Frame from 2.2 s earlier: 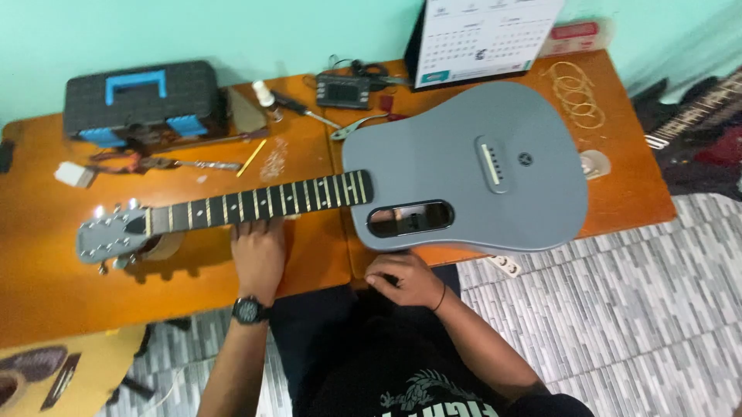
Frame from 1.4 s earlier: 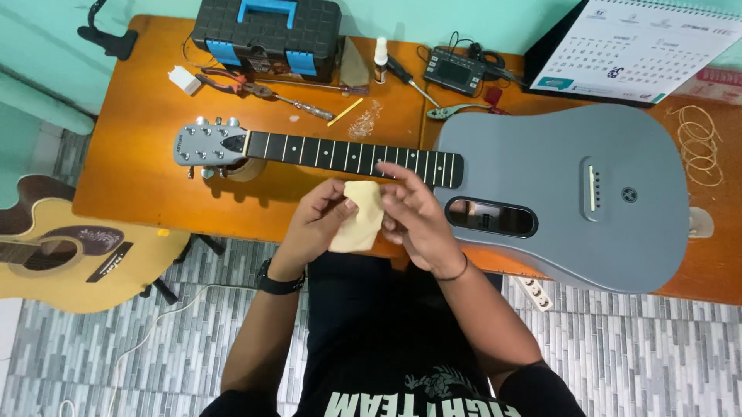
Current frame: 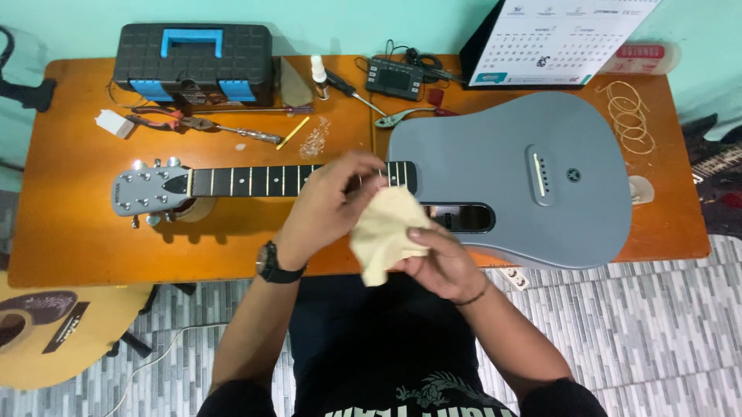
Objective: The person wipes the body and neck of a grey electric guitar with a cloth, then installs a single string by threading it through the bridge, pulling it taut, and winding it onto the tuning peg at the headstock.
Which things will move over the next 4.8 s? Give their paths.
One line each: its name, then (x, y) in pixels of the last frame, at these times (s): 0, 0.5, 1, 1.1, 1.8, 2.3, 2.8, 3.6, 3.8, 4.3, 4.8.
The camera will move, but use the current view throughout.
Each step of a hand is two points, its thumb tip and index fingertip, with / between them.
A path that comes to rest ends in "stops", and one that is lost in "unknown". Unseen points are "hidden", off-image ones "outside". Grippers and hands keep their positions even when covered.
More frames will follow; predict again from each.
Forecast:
pale yellow cloth: (387, 232) (582, 128) (466, 120) (436, 124) (517, 159) (573, 103) (594, 205) (441, 189) (436, 187) (382, 168) (293, 178)
left hand: (380, 183)/(385, 165) (264, 173)/(277, 163) (267, 172)/(278, 155) (267, 172)/(279, 156) (269, 171)/(280, 156) (267, 175)/(278, 162) (269, 172)/(280, 158) (266, 173)/(279, 157) (266, 173)/(279, 157) (195, 202)/(240, 158) (174, 209)/(232, 159)
right hand: (406, 231)/(389, 215) (557, 152)/(555, 137) (418, 142)/(436, 112) (398, 149)/(408, 116) (465, 206)/(490, 162) (534, 113)/(554, 93) (545, 245)/(564, 201) (386, 257)/(408, 194) (382, 254)/(405, 191) (323, 230)/(344, 168) (249, 254)/(247, 182)

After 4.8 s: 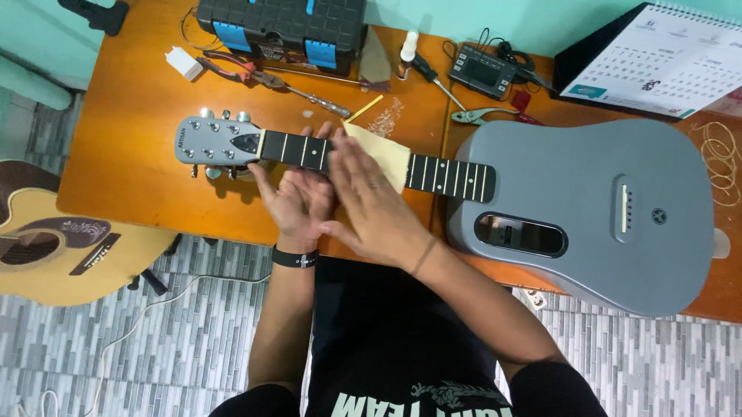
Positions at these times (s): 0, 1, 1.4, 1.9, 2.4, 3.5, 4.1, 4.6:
pale yellow cloth: (377, 158) (297, 147) (411, 171) (535, 161) (633, 123) (600, 204) (465, 199) (440, 187)
left hand: (247, 165)/(310, 124) (220, 179)/(286, 141) (228, 172)/(298, 133) (236, 170)/(301, 127) (267, 163)/(315, 127) (273, 156)/(319, 126) (233, 157)/(276, 149) (436, 219)/(435, 178)
right hand: (317, 228)/(329, 153) (261, 212)/(254, 144) (391, 223)/(401, 167) (503, 206)/(531, 159) (622, 137)/(646, 116) (561, 245)/(607, 198) (427, 253)/(461, 193) (449, 203)/(446, 146)

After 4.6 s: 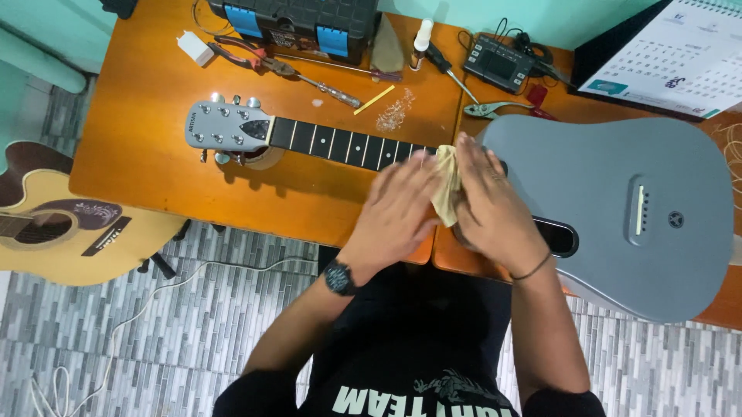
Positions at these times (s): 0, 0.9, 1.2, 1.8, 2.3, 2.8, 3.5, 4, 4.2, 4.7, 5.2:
pale yellow cloth: (446, 184) (270, 133) (277, 133) (265, 125) (200, 112) (221, 115) (246, 121) (207, 110) (176, 110) (373, 211) (387, 199)
left hand: (442, 216)/(442, 175) (274, 166)/(253, 121) (298, 173)/(266, 127) (268, 162)/(252, 131) (254, 103)/(201, 120) (277, 119)/(245, 118) (295, 160)/(259, 139) (218, 131)/(209, 127) (169, 125)/(161, 118) (371, 202)/(371, 189) (296, 145)/(311, 121)
right hand: (456, 200)/(455, 142) (412, 209)/(434, 152) (411, 206)/(435, 151) (412, 208)/(435, 152) (413, 208)/(435, 152) (418, 207)/(437, 150) (440, 189)/(438, 149) (439, 188)/(435, 145) (439, 188)/(435, 144) (433, 216)/(436, 175) (733, 322)/outside

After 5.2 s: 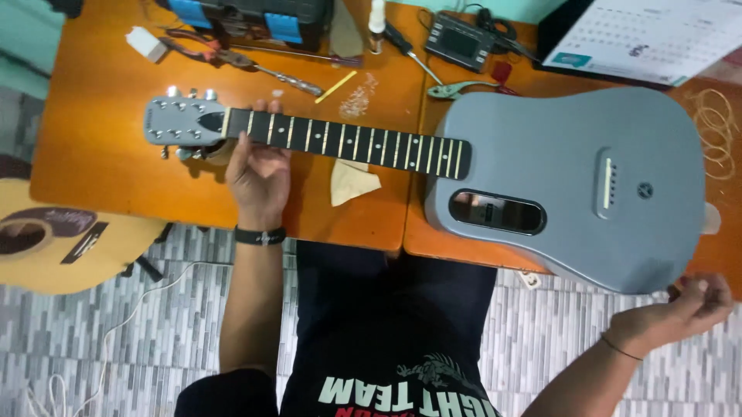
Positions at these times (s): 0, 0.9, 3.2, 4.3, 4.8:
grey guitar: (497, 163) (514, 172) (495, 163) (492, 168) (488, 169)
left hand: (244, 133)/(258, 108) (203, 116)/(216, 125) (259, 124)/(253, 125) (259, 125)/(252, 121) (270, 125)/(282, 118)
right hand: (698, 286)/(709, 281) outside (686, 248)/(681, 209) (680, 251)/(697, 218) (678, 251)/(694, 219)

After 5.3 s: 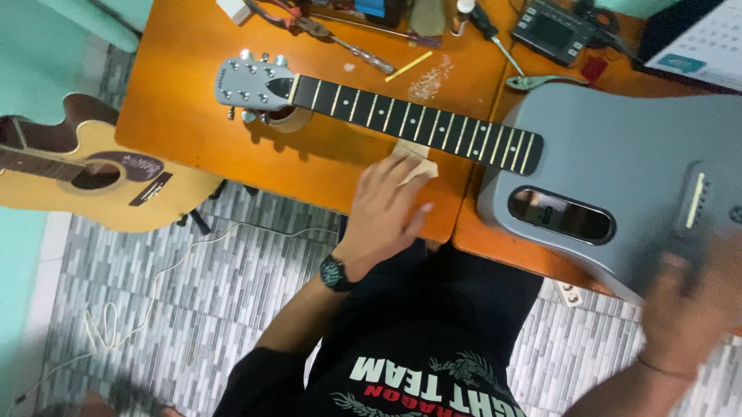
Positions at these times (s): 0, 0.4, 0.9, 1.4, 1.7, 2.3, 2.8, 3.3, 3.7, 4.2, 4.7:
small clear cup of bridge pins: outside outside outside outside outside outside outside (480, 75) (465, 91) stops
left hand: (429, 202)/(426, 173) (435, 166)/(426, 105) (503, 210)/(492, 137) (518, 257)/(506, 252) (513, 244)/(517, 245) (470, 250)/(476, 251) (439, 229)/(435, 226) (413, 229)/(404, 233) (413, 226)/(404, 232) (494, 215)/(488, 214) outside

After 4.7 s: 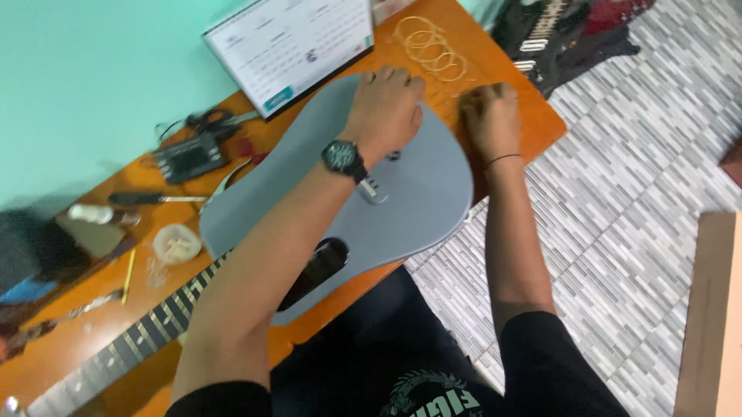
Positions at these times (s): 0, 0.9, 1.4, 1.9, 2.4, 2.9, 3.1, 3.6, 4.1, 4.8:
coiled bronze guitar string: (415, 32) (415, 32) (413, 35) (415, 39) (416, 34) (363, 77) (296, 231) (274, 367) (238, 340) (240, 349)
left hand: (416, 105)/(416, 93) (453, 85)/(453, 93) (386, 64)/(387, 70) (394, 51)/(389, 55) (394, 46)/(389, 53) (327, 99)/(331, 87) (230, 237)/(249, 232) (219, 387)/(229, 369) (175, 388)/(146, 386) (226, 372)/(205, 348)
right hand: (470, 105)/(472, 98) (480, 98)/(481, 96) (427, 22)/(435, 24) (420, 16)/(420, 21) (428, 18)/(423, 10) (393, 29)/(378, 21) (305, 202)/(295, 197) (283, 350)/(278, 350) (248, 327)/(245, 320) (226, 332)/(206, 333)

